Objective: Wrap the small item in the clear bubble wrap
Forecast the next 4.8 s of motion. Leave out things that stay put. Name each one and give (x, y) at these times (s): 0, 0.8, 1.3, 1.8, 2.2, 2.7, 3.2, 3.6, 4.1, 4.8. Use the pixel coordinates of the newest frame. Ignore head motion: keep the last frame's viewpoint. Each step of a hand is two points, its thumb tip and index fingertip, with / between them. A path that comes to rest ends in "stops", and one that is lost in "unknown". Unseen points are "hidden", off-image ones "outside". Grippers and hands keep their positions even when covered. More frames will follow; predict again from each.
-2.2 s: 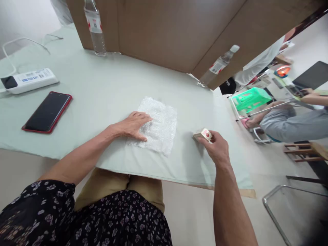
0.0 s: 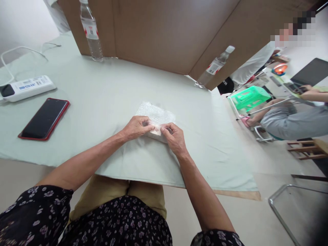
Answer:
small cream box with red logo: (156, 131) (155, 136) (156, 136) (152, 136) (152, 137) hidden hidden hidden hidden (160, 141)
clear bubble wrap sheet: (155, 122) (154, 126) (155, 127) (153, 126) (152, 127) (153, 128) (157, 125) (159, 126) (162, 126) (162, 129)
left hand: (155, 127)/(151, 129) (155, 132)/(148, 133) (154, 132)/(148, 133) (154, 133)/(148, 134) (139, 130)/(138, 127) (141, 132)/(133, 132) (147, 132)/(146, 131) (151, 130)/(148, 129) (150, 137)/(157, 136) (155, 140)/(157, 138)
right hand: (162, 127)/(161, 130) (162, 132)/(163, 134) (162, 132)/(162, 134) (157, 139)/(154, 138) (155, 138)/(152, 137) (152, 140)/(149, 133) (154, 138)/(148, 136) (151, 142)/(152, 140) (157, 144)/(153, 140) (167, 141)/(174, 132)

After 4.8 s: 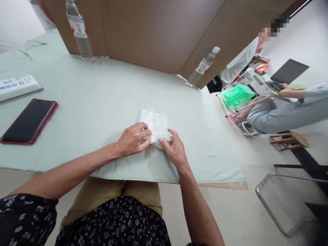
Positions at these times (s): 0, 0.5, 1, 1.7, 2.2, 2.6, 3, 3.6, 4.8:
clear bubble wrap sheet: (155, 127) (154, 127) (151, 124) (150, 122) (151, 127) (151, 127) (151, 127) (150, 126) (153, 126)
left hand: (148, 138)/(151, 136) (149, 138)/(151, 137) (149, 138)/(153, 137) (154, 132)/(148, 135) (150, 136)/(152, 128) (150, 136)/(151, 127) (151, 137)/(153, 128) (150, 137)/(154, 122) (150, 136)/(151, 129)
right hand: (160, 138)/(167, 129) (159, 133)/(166, 122) (154, 132)/(159, 121) (152, 142)/(153, 123) (158, 119)/(160, 115) (156, 115)/(158, 114) (157, 116)/(159, 116) (150, 112)/(156, 115) (157, 113)/(160, 114)

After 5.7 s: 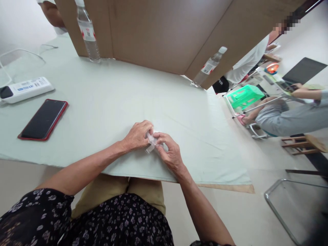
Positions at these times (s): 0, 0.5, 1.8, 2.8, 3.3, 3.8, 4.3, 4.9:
small cream box with red logo: hidden hidden (152, 136) (152, 139) (152, 141) stops
left hand: (151, 138)/(151, 135) (147, 143)/(151, 135) (151, 132)/(148, 132) (153, 140)/(145, 137) (153, 140)/(149, 139) (152, 137)/(148, 140) (151, 138)/(146, 141) (151, 138)/(146, 139)
right hand: (157, 144)/(157, 146) (156, 146)/(153, 146) (156, 132)/(155, 133) (156, 131)/(157, 132) (155, 131)/(157, 134) (153, 135)/(152, 133) (152, 137)/(152, 135) (155, 137)/(155, 129)

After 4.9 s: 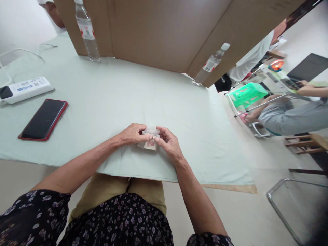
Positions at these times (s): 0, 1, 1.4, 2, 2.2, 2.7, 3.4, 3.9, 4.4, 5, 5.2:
right hand: (155, 137)/(155, 128) (155, 130)/(153, 129) (150, 126)/(150, 127) (153, 125)/(152, 129) (153, 125)/(152, 128) (154, 126)/(153, 130) (155, 127)/(154, 130) (160, 128)/(158, 131) (154, 135)/(153, 127) (159, 129)/(156, 130) (159, 130)/(157, 131)

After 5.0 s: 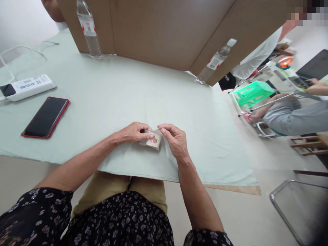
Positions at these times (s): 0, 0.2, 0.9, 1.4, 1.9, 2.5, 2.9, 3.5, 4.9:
left hand: (154, 136)/(152, 138) (154, 136)/(152, 138) (154, 134)/(152, 137) (154, 135)/(152, 137) (154, 134)/(152, 137) (154, 135)/(152, 136) (154, 134)/(152, 136) (153, 127)/(152, 128) (153, 136)/(153, 121)
right hand: (161, 128)/(158, 129) (161, 129)/(159, 130) (158, 138)/(155, 137) (157, 139)/(155, 138) (157, 139)/(153, 138) (158, 144)/(153, 142) (157, 141)/(165, 124) (149, 141)/(155, 122) (149, 140)/(156, 128)

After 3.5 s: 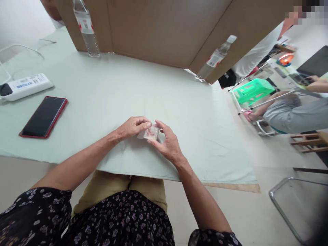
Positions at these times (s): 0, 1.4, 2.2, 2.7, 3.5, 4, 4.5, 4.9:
left hand: (152, 125)/(151, 127) (152, 135)/(152, 120) (153, 134)/(152, 127) (150, 136)/(154, 122) (153, 133)/(153, 126) (152, 133)/(155, 117) (152, 134)/(154, 122) (152, 134)/(153, 127)
right hand: (148, 140)/(154, 120) (148, 139)/(155, 126) (150, 140)/(154, 127) (151, 138)/(160, 122) (147, 141)/(152, 129) (153, 136)/(156, 127) stops

